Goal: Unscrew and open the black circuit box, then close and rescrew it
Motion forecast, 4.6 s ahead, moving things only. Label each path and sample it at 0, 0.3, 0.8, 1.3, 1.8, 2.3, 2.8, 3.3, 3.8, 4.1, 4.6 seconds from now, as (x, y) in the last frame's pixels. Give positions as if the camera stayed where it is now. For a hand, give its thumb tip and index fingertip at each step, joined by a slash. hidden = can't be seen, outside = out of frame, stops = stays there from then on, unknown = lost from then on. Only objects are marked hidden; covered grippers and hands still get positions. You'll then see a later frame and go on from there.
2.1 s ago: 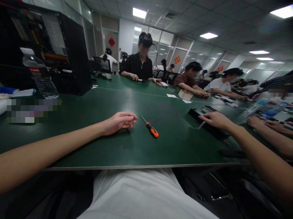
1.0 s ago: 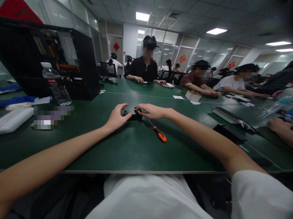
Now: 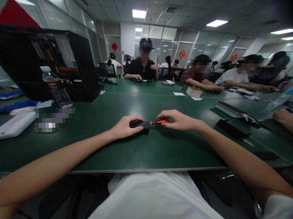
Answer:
orange and black screwdriver: (157, 122) (161, 116) (177, 113) (178, 108) (176, 109) (175, 109) (174, 108) (173, 108) (169, 108) (170, 106) (179, 95)
right hand: (162, 125)/(156, 121) (165, 114)/(162, 111) (179, 101)/(179, 111) (180, 95)/(183, 107) (185, 95)/(178, 112) (183, 99)/(176, 114) (174, 99)/(173, 113) (173, 99)/(173, 113) (170, 100)/(170, 113) (171, 99)/(170, 113) (182, 84)/(176, 99)

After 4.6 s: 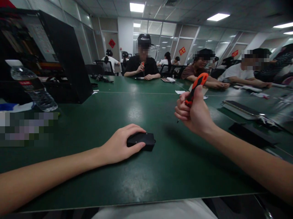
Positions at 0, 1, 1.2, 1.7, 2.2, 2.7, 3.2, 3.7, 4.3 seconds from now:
orange and black screwdriver: (190, 97) (156, 104) (156, 103) (156, 104) (155, 105) (156, 105) (157, 104) (165, 107) (160, 106)
left hand: (145, 145)/(147, 135) (149, 142)/(151, 132) (149, 142)/(151, 132) (149, 143)/(151, 132) (149, 142)/(151, 132) (149, 141)/(151, 132) (150, 141)/(151, 132) (150, 141)/(152, 132) (165, 86)/(176, 84)
right hand: (195, 81)/(184, 102) (144, 95)/(154, 111) (143, 95)/(154, 111) (144, 96)/(154, 112) (144, 95)/(154, 110) (146, 96)/(154, 110) (146, 96)/(155, 111) (152, 105)/(163, 115) (147, 108)/(159, 117)

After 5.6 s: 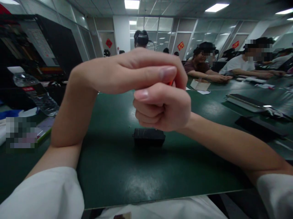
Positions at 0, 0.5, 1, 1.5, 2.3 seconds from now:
orange and black screwdriver: (165, 92) (153, 104) stops
left hand: (174, 77)/(181, 94) (160, 105)/(164, 107) (159, 106)/(163, 108) (163, 108)/(162, 105) (158, 107)/(161, 105)
right hand: (129, 94)/(163, 104) (129, 117)/(152, 114) (129, 119)/(148, 115) stops

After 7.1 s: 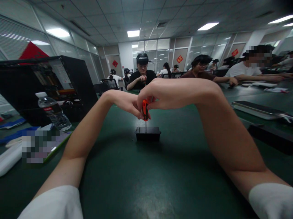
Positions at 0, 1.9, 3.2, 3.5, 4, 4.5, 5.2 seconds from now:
black circuit box: (148, 134) (148, 134) (145, 120) (144, 119) (143, 118) (145, 115) (145, 116)
orange and black screwdriver: (146, 114) (149, 127) (150, 112) (149, 110) (159, 112) (162, 116) (163, 119)
left hand: (144, 121)/(148, 121) (124, 97)/(122, 96) (128, 95)/(136, 104) (141, 109)/(148, 111) (142, 120)/(149, 117) (146, 119)/(148, 111) (147, 120)/(148, 112)
right hand: (149, 107)/(143, 116) (129, 121)/(142, 119) (145, 116)/(151, 118) (146, 113)/(150, 116) (156, 110)/(156, 114) (161, 119)/(158, 115) (164, 120)/(155, 114)

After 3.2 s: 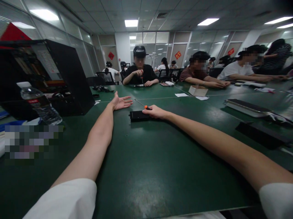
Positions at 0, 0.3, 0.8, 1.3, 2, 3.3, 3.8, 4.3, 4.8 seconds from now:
orange and black screwdriver: (146, 108) (145, 106) (155, 107) (157, 111) (159, 115) (159, 115) (158, 116) (158, 116) (155, 119)
left hand: (123, 89)/(131, 99) (137, 105)/(143, 106) (138, 116)/(144, 112) (141, 114)/(144, 107) (142, 115)/(144, 107) (142, 115)/(145, 107) (142, 116)/(145, 108) stops
right hand: (141, 112)/(147, 114) (142, 108)/(145, 112) (152, 105)/(152, 110) (157, 114)/(154, 111) (159, 116)/(151, 110) (159, 117)/(151, 111) (160, 117)/(152, 112) (159, 118)/(152, 113) (152, 122)/(145, 119)

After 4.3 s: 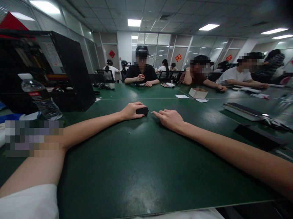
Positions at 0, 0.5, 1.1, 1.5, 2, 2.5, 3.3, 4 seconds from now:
right hand: (160, 117)/(153, 112) (154, 121)/(147, 117) (160, 117)/(154, 113) (160, 117)/(154, 113) (159, 118)/(153, 113) (154, 116)/(150, 115) (155, 114)/(152, 114) (157, 109)/(154, 110)

